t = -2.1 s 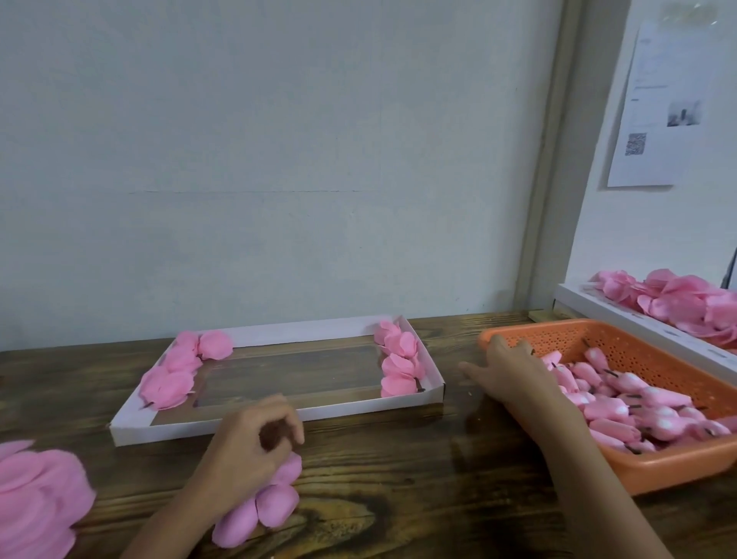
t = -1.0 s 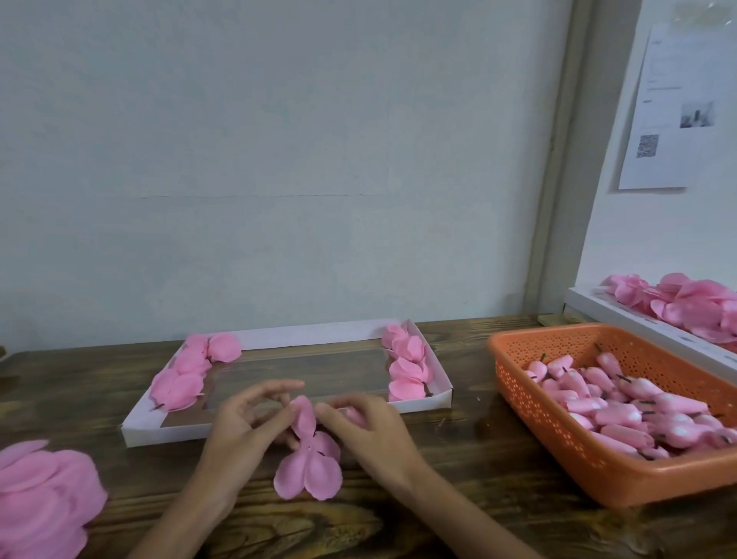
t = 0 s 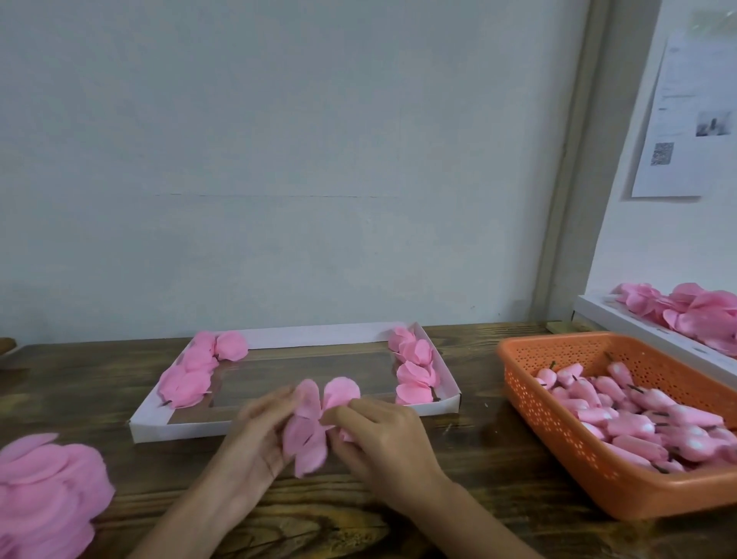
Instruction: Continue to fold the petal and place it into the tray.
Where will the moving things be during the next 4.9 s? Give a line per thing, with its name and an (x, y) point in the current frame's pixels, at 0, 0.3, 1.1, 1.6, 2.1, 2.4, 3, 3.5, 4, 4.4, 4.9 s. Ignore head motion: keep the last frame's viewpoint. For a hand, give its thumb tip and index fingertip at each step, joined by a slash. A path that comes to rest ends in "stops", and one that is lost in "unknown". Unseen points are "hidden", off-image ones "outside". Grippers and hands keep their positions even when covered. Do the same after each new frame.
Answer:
pink five-lobed petal sheet: (316, 422) (317, 434) (318, 414) (322, 433) (312, 427) (318, 426) (317, 425) (324, 425) (326, 441) (331, 444) (328, 428)
pink foam bud with stem: (347, 435) (351, 430) (365, 412) (366, 412) (371, 382) (365, 380) (355, 390) (346, 405) (337, 398) (336, 402) (347, 394)
left hand: (306, 394)/(321, 402) (315, 431)/(312, 396) (309, 424)/(300, 391) (320, 430)/(315, 396) (308, 414)/(309, 403) (312, 413)/(312, 406) (315, 415)/(313, 415) (322, 417)/(324, 407) (340, 425)/(341, 392) (340, 421)/(345, 390) (330, 422)/(322, 389)
right hand: (336, 426)/(331, 424) (344, 429)/(335, 424) (325, 407)/(336, 433) (333, 411)/(335, 425) (367, 366)/(348, 365) (350, 377)/(344, 364) (340, 396)/(339, 382) (330, 415)/(333, 392) (329, 415)/(344, 397) (330, 414)/(340, 379) (340, 404)/(338, 392)

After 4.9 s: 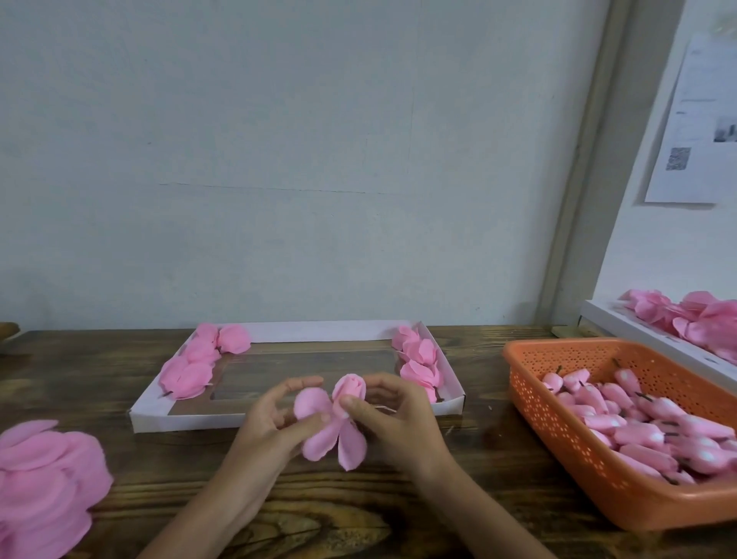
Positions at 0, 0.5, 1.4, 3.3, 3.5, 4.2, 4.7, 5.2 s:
pink five-lobed petal sheet: (330, 425) (323, 442) (328, 428) (285, 451) (291, 450) (305, 422) (318, 416) (311, 418)
pink foam bud with stem: (351, 392) (333, 408) (354, 401) hidden (289, 415) (307, 405) (312, 405) hidden
left hand: (333, 420)/(326, 386) (319, 402)/(325, 395) (325, 413)/(323, 399) unknown
right hand: (343, 401)/(342, 389) (323, 420)/(329, 402) (339, 407)/(343, 395) (295, 496)/(286, 459) (294, 460)/(299, 460) (298, 433)/(306, 430) (313, 429)/(325, 406) (340, 412)/(339, 405)

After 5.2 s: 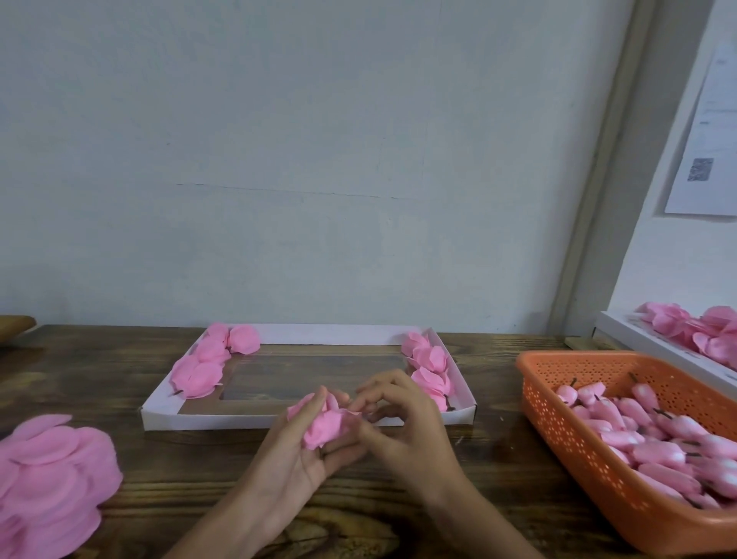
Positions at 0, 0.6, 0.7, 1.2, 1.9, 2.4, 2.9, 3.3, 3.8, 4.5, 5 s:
pink five-lobed petal sheet: (321, 423) (323, 436) (321, 433) (325, 437) (331, 443) (335, 449) (312, 418) (308, 416) (301, 420) (315, 416) (304, 419)
pink foam bud with stem: hidden hidden hidden hidden (329, 428) (337, 439) (313, 410) hidden hidden hidden hidden
left hand: (328, 389)/(343, 405) (339, 395)/(365, 416) (330, 392)/(358, 410) (331, 389)/(361, 414) (373, 480)/(362, 436) (382, 478)/(369, 454) (358, 414)/(344, 424) (339, 398)/(345, 405) (335, 393)/(340, 415) (341, 397)/(363, 404) (345, 417)/(354, 423)
right hand: (351, 418)/(350, 410) (328, 436)/(325, 427) (325, 445)/(323, 432) (333, 430)/(328, 423) (343, 429)/(332, 408) (356, 438)/(339, 425) (361, 395)/(366, 398) (315, 444)/(326, 419) (310, 449)/(318, 434) (316, 443)/(329, 425) (312, 431)/(296, 428)

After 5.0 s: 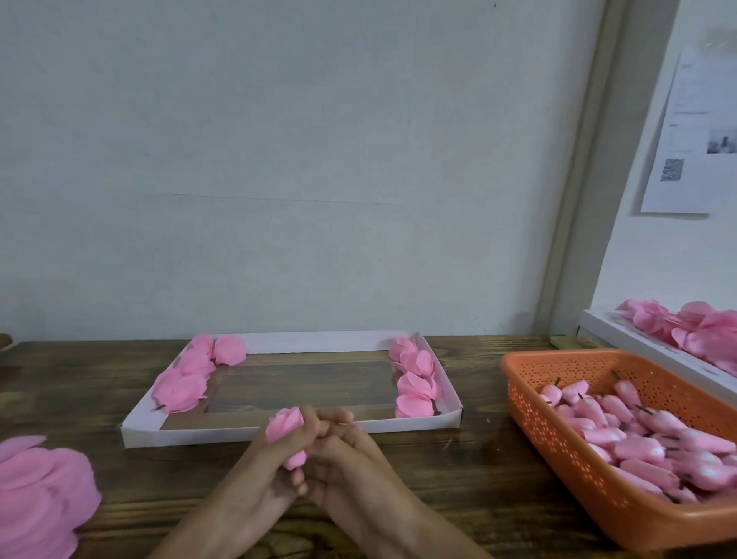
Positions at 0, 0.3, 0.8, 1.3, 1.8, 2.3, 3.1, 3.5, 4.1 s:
left hand: (326, 428)/(338, 432) (320, 401)/(340, 419) (339, 441)/(313, 443) (327, 406)/(324, 430) (322, 416)/(317, 456) (326, 410)/(312, 452) (328, 408)/(309, 456) (310, 411)/(290, 450) unknown
right hand: (294, 442)/(278, 440) (284, 449)/(272, 424) (294, 429)/(292, 443) (295, 436)/(280, 434) (288, 436)/(273, 459) (292, 440)/(276, 440) (284, 454)/(266, 461) (332, 451)/(321, 444) unknown

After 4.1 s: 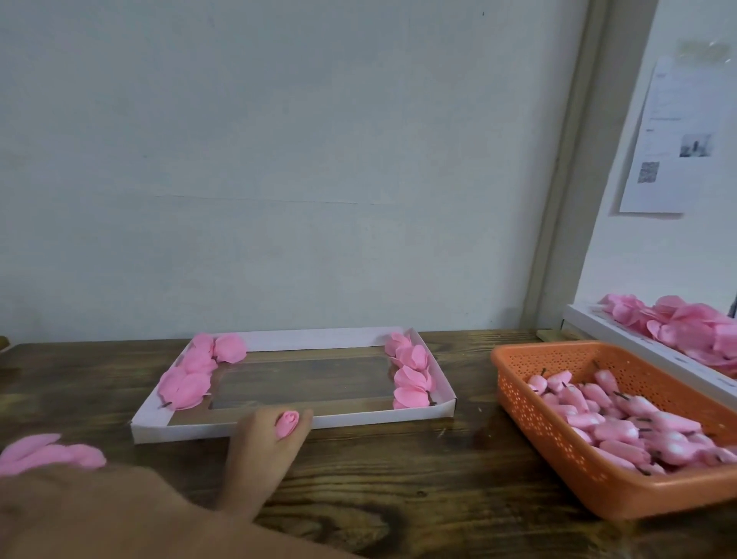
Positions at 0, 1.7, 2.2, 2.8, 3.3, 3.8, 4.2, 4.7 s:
pink five-lobed petal sheet: hidden hidden hidden (274, 388) (331, 433) (335, 432) (334, 432) (334, 438)

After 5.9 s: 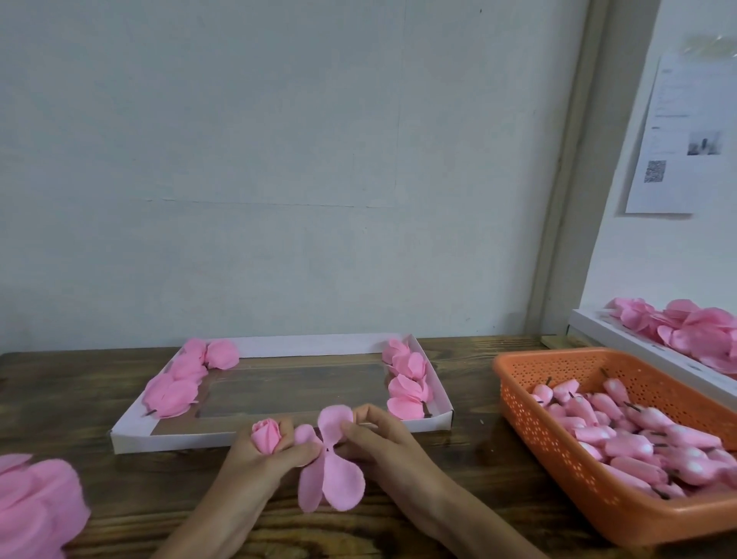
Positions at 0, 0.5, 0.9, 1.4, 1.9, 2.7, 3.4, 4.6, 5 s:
pink five-lobed petal sheet: (266, 437) (269, 437) (258, 430) (282, 443) (287, 444) (300, 455) (309, 454) (317, 443) (347, 412)
pink five-lobed petal sheet: (329, 456) (334, 464) (334, 463) (326, 472) (323, 466) (323, 477) (324, 478) (322, 472) (338, 445)
left hand: (326, 459)/(276, 458) (333, 447)/(298, 461) (302, 394)/(303, 449) (294, 403)/(307, 462) (309, 410)/(304, 467) (333, 430)/(334, 388) (306, 405)/(330, 406) (309, 424)/(317, 421) (312, 434)/(321, 419)
right hand: (335, 424)/(337, 432) (333, 436)/(331, 437) (334, 440)/(326, 449) (321, 447)/(317, 459) (327, 443)/(316, 455) (323, 425)/(305, 447) (307, 462)/(302, 430) (310, 461)/(327, 399) (341, 429)/(341, 407)

